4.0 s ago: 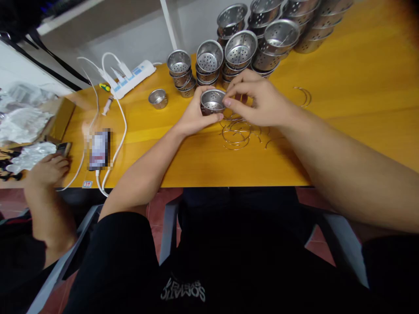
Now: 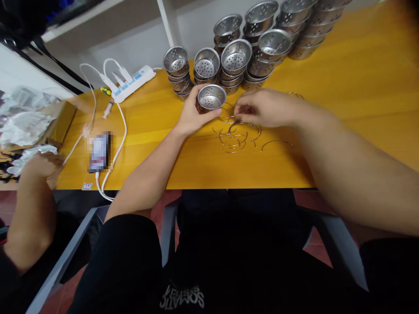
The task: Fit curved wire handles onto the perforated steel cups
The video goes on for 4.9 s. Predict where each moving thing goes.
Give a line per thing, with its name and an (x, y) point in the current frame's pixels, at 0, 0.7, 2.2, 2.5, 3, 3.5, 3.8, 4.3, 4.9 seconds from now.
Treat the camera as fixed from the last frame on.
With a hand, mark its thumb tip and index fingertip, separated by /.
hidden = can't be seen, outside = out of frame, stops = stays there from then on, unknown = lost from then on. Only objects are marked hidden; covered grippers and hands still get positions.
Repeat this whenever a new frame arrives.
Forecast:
perforated steel cup: (211, 99) (207, 98) (208, 101) (206, 99) (208, 99) (221, 105) stops
curved wire handle: (230, 117) (228, 105) (234, 89) (234, 88) (237, 88) (225, 96) (227, 95) (230, 102) (227, 105)
left hand: (220, 112)/(212, 82) (215, 111)/(207, 81) (220, 114)/(213, 86) (219, 113)/(209, 80) (217, 112)/(209, 81) (234, 123)/(226, 87) (235, 119)/(224, 87) (231, 117)/(225, 95) (226, 117)/(224, 92)
right hand: (235, 119)/(235, 120) (230, 108)/(231, 105) (231, 93)/(234, 91) (231, 92)/(236, 92) (232, 90)/(236, 93) (221, 98)/(224, 99) (220, 96)/(222, 99) (223, 96)/(224, 102) (224, 116)/(230, 108)

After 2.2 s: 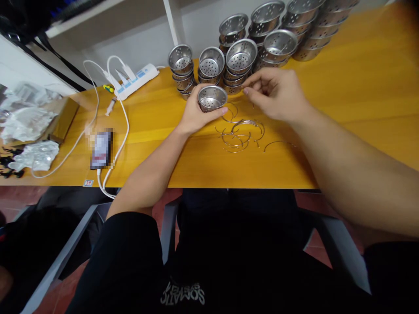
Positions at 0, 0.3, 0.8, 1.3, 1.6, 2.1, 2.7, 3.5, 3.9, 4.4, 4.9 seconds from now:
perforated steel cup: (212, 99) (210, 97) (212, 97) (225, 105) (225, 104) (224, 106) (224, 105) (220, 103) (221, 103) (238, 65) (247, 46)
curved wire handle: (238, 88) (238, 88) (241, 88) (229, 95) (230, 95) (234, 102) (230, 104) (229, 98) hidden hidden hidden
left hand: (223, 114)/(216, 85) (221, 112)/(213, 80) (220, 112)/(213, 80) (237, 122)/(229, 87) (238, 119)/(227, 87) (234, 116)/(228, 95) (229, 117)/(228, 92) (231, 111)/(223, 86) (230, 112)/(223, 85) (229, 108)/(221, 84) (226, 112)/(225, 94)
right hand: (235, 92)/(238, 91) (235, 92)/(240, 91) (236, 89)/(239, 92) (224, 97)/(228, 99) (224, 95)/(225, 98) (227, 95)/(228, 102) (228, 115)/(233, 107) (227, 102)/(232, 98) (223, 115)/(223, 115) (241, 79)/(242, 73) (238, 62)/(247, 53)

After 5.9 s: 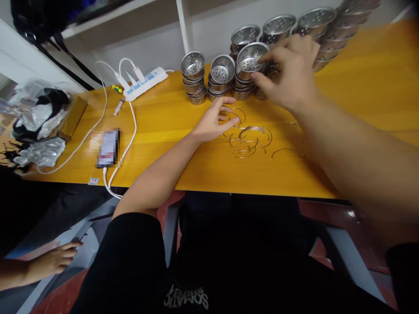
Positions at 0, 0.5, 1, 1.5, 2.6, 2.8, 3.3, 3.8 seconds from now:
perforated steel cup: (252, 61) (251, 64) (252, 61) (250, 64) (253, 60) (257, 55) stops
right hand: (246, 74)/(252, 65) (247, 80)/(251, 61) (250, 73)/(251, 72) (246, 84)/(247, 70) (241, 85)/(245, 66) (242, 79)/(248, 69) (247, 66)/(252, 50) (251, 67)/(263, 35)

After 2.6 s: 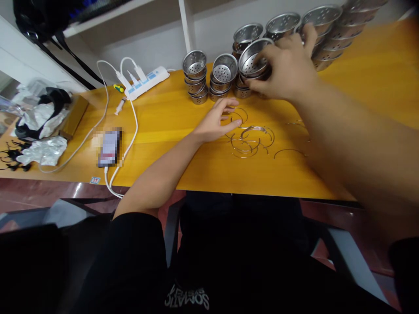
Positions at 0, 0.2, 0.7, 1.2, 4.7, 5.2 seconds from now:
perforated steel cup: (255, 58) (260, 54) (262, 52) stops
right hand: (244, 84)/(248, 65) (244, 78)/(251, 68) (250, 65)/(254, 48) (254, 66)/(266, 33) unknown

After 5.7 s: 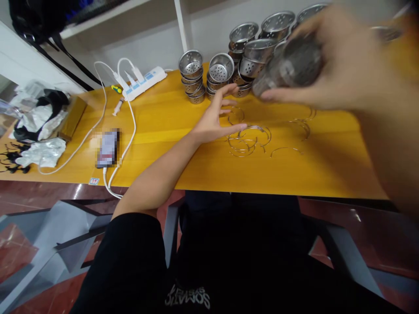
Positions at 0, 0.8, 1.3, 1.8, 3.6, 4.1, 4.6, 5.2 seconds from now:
perforated steel cup: hidden (232, 107) (228, 104) (228, 105) hidden (228, 99) (226, 104) (231, 106)
curved wire handle: hidden hidden hidden (242, 134) (254, 94) (251, 92) (251, 90) (247, 95)
left hand: (240, 123)/(236, 87) (234, 119)/(229, 90) (233, 112)/(226, 84) (233, 114)/(225, 86) unknown

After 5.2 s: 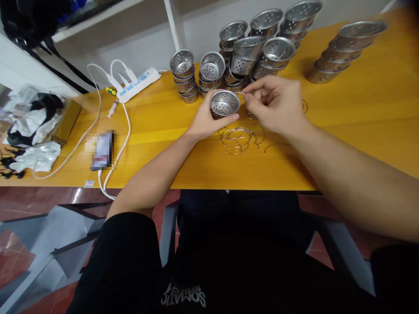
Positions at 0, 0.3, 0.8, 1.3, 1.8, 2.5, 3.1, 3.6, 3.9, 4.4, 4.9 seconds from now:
perforated steel cup: (225, 105) (225, 102) (227, 107) (231, 107) (231, 107) (230, 108) (230, 108) (226, 105) (228, 105) (255, 69) (314, 67)
curved wire handle: (238, 93) (240, 92) (238, 96) (235, 99) (236, 99) (236, 108) (234, 110) hidden hidden hidden hidden
left hand: (234, 115)/(227, 88) (235, 112)/(229, 83) (239, 119)/(229, 93) (242, 125)/(232, 91) (243, 124)/(234, 88) (237, 122)/(233, 95) (236, 119)/(233, 93) (233, 117)/(226, 86) (234, 117)/(230, 86) (233, 112)/(226, 85) (227, 113)/(229, 93)
right hand: (237, 97)/(238, 97) (237, 97)/(240, 96) (232, 100)/(237, 101) (229, 101)/(236, 100) (231, 100)/(236, 100) (237, 119)/(242, 110) (233, 117)/(239, 113) (236, 107)/(234, 108) (231, 118)/(227, 115) (248, 91)/(252, 82) (305, 70)/(316, 72)

